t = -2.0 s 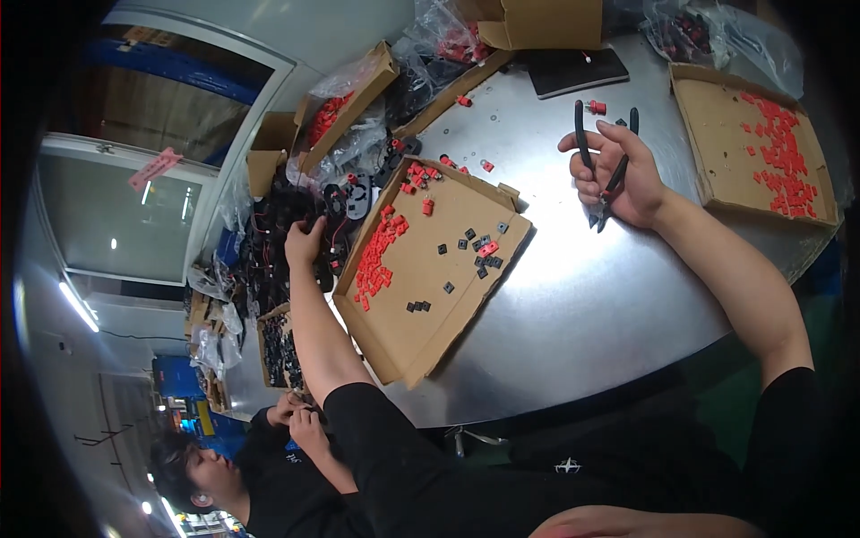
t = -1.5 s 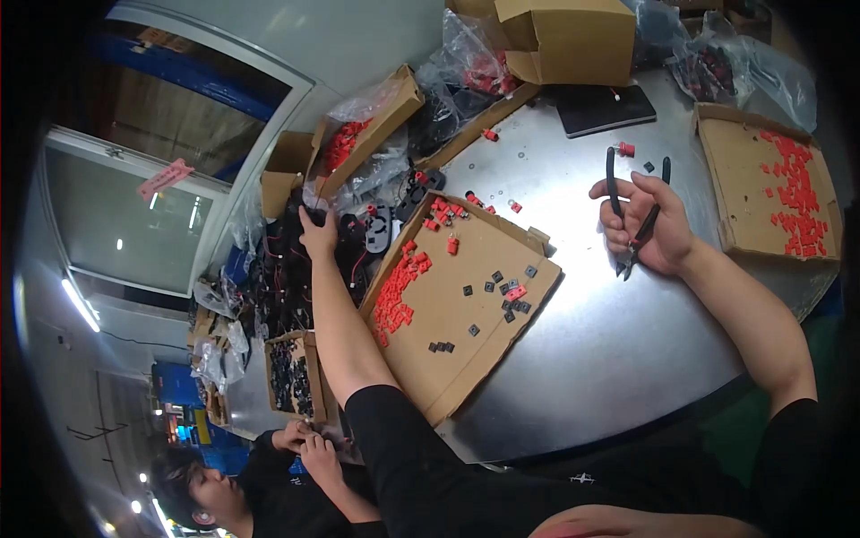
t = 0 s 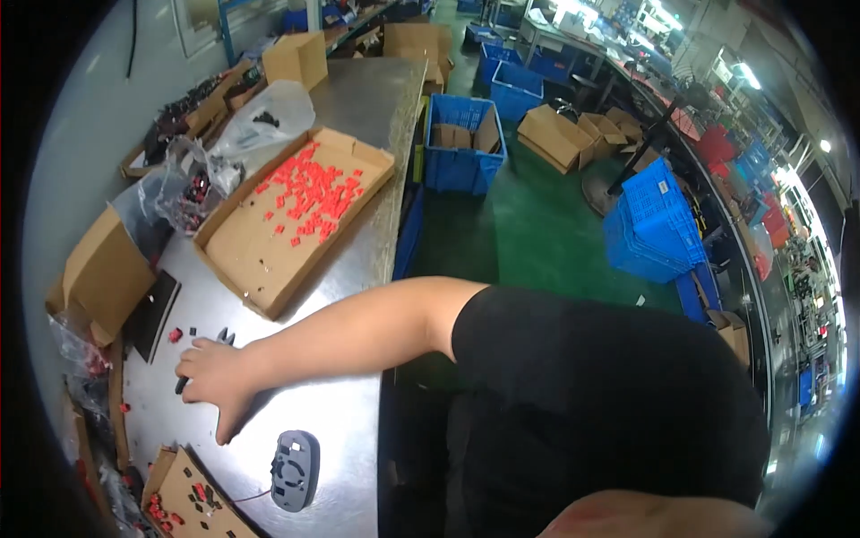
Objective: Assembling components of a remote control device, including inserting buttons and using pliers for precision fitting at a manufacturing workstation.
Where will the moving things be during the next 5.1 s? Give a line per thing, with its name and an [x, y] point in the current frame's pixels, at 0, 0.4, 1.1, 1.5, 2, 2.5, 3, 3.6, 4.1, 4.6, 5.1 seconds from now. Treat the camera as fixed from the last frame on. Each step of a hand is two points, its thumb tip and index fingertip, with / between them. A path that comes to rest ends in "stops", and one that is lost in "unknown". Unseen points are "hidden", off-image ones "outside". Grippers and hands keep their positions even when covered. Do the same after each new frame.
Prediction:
black-handled cutting pliers: [215, 347] [215, 348] [214, 347] [217, 398] [217, 398] [217, 398] [217, 398] [220, 375] [221, 374] [221, 382] [221, 358]
black oval housing with wire: [294, 471] [294, 471] [294, 471] [294, 471] [294, 471] [294, 471] [294, 471] [294, 455] [287, 463] [283, 466] [235, 457]
left hand: [306, 504]/[257, 479] [311, 532]/[264, 517] outside outside outside outside outside [317, 469]/[273, 464] [316, 481]/[265, 479] [309, 480]/[266, 484] [242, 477]/[216, 466]
right hand: [231, 444]/[196, 402] [234, 444]/[196, 405] [233, 442]/[193, 402] [185, 422]/[100, 367] [609, 500]/outside unknown

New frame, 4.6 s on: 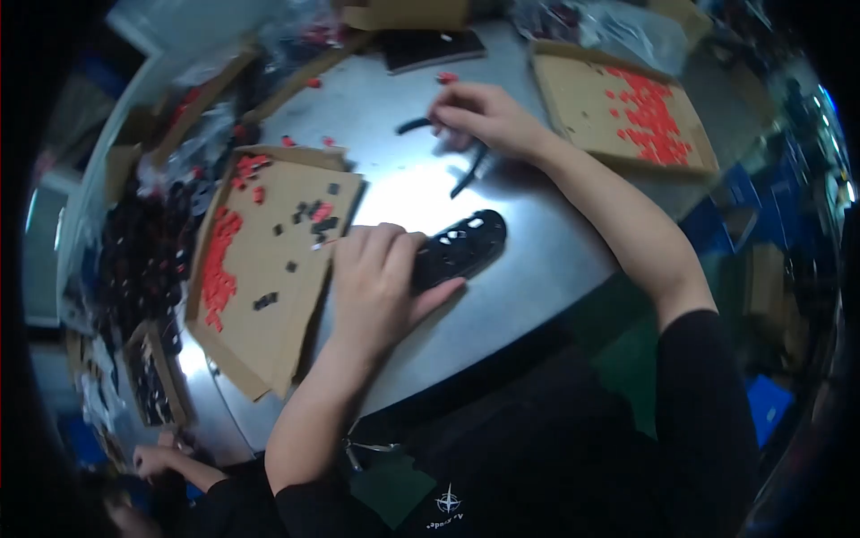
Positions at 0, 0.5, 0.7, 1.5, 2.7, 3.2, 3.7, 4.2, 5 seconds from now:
black-handled cutting pliers: [457, 144] [474, 137] stops
black oval housing with wire: [454, 252] [415, 203] [380, 190] [405, 221] [382, 247] [393, 243] [384, 232] [379, 239] [409, 254]
red plug connector: hidden hidden hidden [447, 140] [405, 207] [403, 214] [403, 231] [388, 242] [418, 257]
left hand: [454, 283]/[418, 246] [413, 220]/[393, 187] [402, 213]/[347, 170] [369, 202]/[424, 197] [360, 237]/[364, 190] [381, 241]/[363, 185] [387, 245]/[366, 183] [410, 249]/[382, 190] [424, 273]/[417, 208]
right hand: [442, 113]/[436, 124] [439, 181]/[453, 185] [387, 138]/[409, 153] [441, 151]/[439, 130] [408, 223]/[409, 205] [405, 228]/[407, 210] [408, 249]/[409, 227] [418, 255]/[417, 227] [415, 175]/[418, 175]

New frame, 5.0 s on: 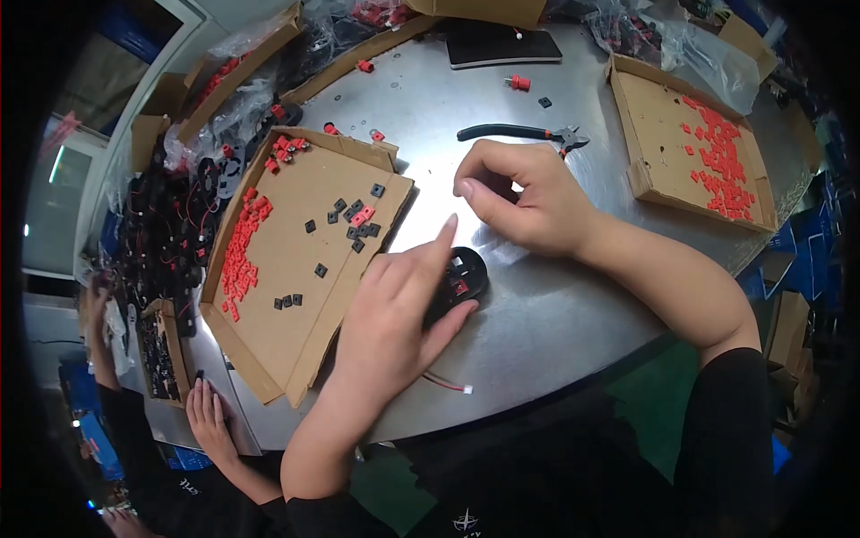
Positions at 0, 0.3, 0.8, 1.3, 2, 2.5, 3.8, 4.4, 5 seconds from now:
black oval housing with wire: [450, 286] [437, 289] [459, 300] [468, 301] [503, 251] [497, 251] [469, 305] [454, 309] [465, 309]
red plug connector: [460, 288] [458, 287] [472, 301] [481, 303] hidden hidden [482, 310] stops
small red square cap: hidden hidden hidden hidden hidden hidden [472, 273] [476, 243] [479, 215]
left hand: [463, 304]/[464, 234] [465, 305]/[439, 247] [472, 323]/[451, 258] [481, 325]/[461, 258] [517, 278]/[476, 218] [505, 276]/[473, 240] [490, 330]/[462, 253] [473, 313]/[462, 247] [484, 327]/[455, 253]
right hand: [467, 194]/[469, 194] [465, 260]/[471, 244] [450, 203]/[438, 202] [452, 228]/[437, 229] [333, 224]/[329, 212] [291, 280]/[287, 276] [496, 255]/[478, 242] [460, 276]/[466, 261] [498, 197]/[491, 185]

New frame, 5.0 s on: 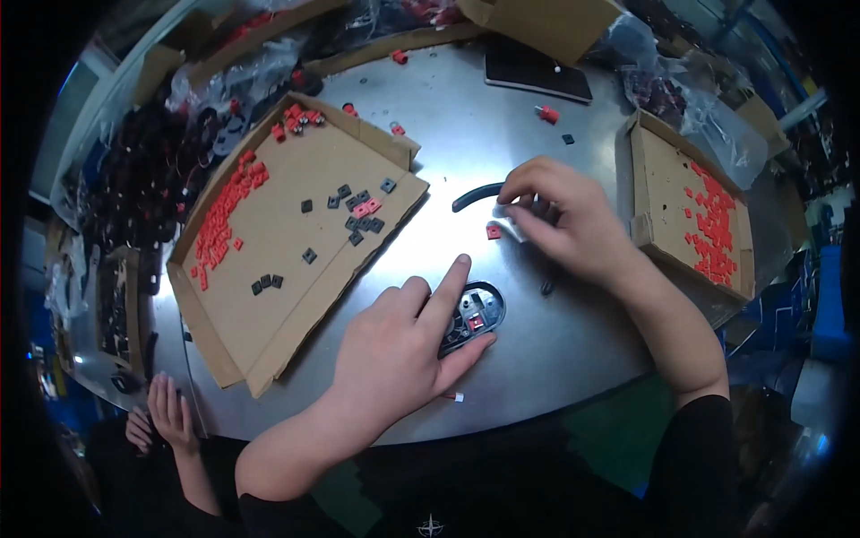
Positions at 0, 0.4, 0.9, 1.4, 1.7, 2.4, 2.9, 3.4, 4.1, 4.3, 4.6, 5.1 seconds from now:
black oval housing with wire: [464, 320] [466, 318] [469, 316] [469, 316] [464, 311] [492, 275] [447, 282] hidden hidden hidden hidden hidden
small red square cap: [493, 231] [500, 241] [494, 244] [486, 309] [476, 313] hidden hidden hidden hidden hidden hidden hidden
right hand: [516, 218]/[512, 205] [514, 256]/[517, 240] [510, 254]/[505, 239] [509, 323]/[501, 311] [509, 330]/[494, 318] [523, 284]/[519, 284] [523, 464]/[520, 446] [506, 486]/[509, 469] [451, 430]/[426, 377] [417, 338]/[414, 301] [426, 344]/[421, 327] [413, 344]/[418, 315]

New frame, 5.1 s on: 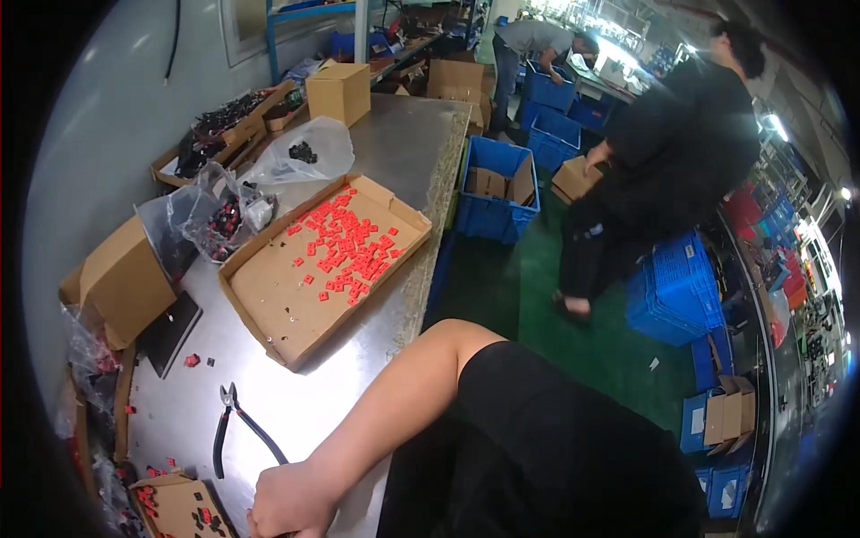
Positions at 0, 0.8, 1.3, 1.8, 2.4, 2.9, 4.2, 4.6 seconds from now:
black oval housing with wire: hidden [266, 526] hidden hidden [264, 524] [266, 518] [293, 527] [289, 517]
left hand: [285, 536]/[244, 511] [291, 536]/[248, 511] outside/[249, 515] [294, 535]/[249, 512] [295, 537]/[252, 521] [299, 537]/[259, 517] [315, 530]/[270, 519] [309, 518]/[273, 513]
right hand: outside outside outside outside outside outside [306, 514]/[299, 516] [287, 453]/[219, 437]

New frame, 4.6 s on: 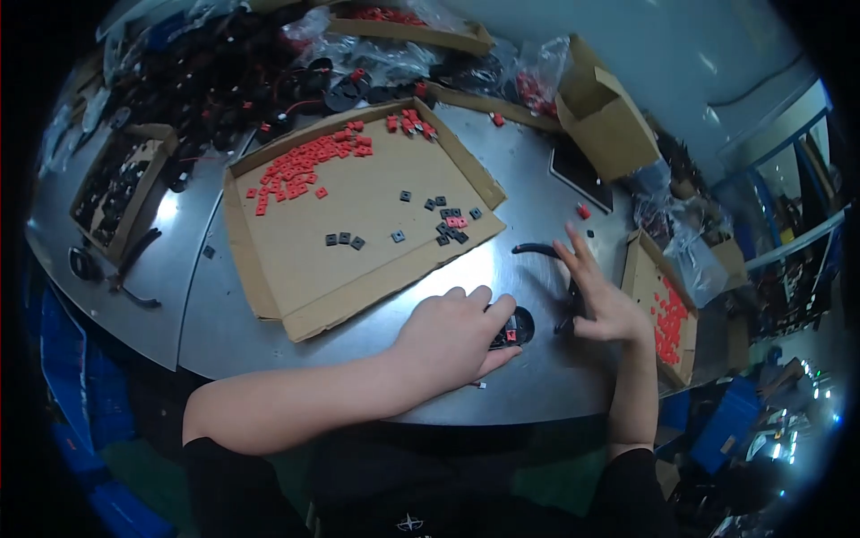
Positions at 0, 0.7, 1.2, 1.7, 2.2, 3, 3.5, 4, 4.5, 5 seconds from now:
black-handled cutting pliers: [554, 261] [554, 261] [554, 261] [554, 261] [554, 261] [554, 261] [554, 261] [554, 261] [554, 261] [624, 303]
small red square cap: [460, 223] [461, 224] [529, 312] [510, 335] [512, 334] [509, 339] [512, 345] [508, 339] stops
left hand: [512, 353]/[500, 311] [514, 350]/[499, 311] [503, 352]/[493, 312] [493, 363]/[500, 309] [495, 362]/[501, 310] [497, 357]/[500, 306] [495, 364]/[499, 313] [493, 359]/[498, 309] [494, 354]/[498, 305] [501, 353]/[494, 307]
right hand: [571, 327]/[557, 252] [474, 229]/[472, 221] [532, 321]/[535, 309] [523, 354]/[520, 339] [529, 367]/[519, 347] [546, 335]/[532, 321] [529, 355]/[517, 340] [535, 358]/[527, 348] [550, 326]/[547, 247] [703, 298]/[626, 273]

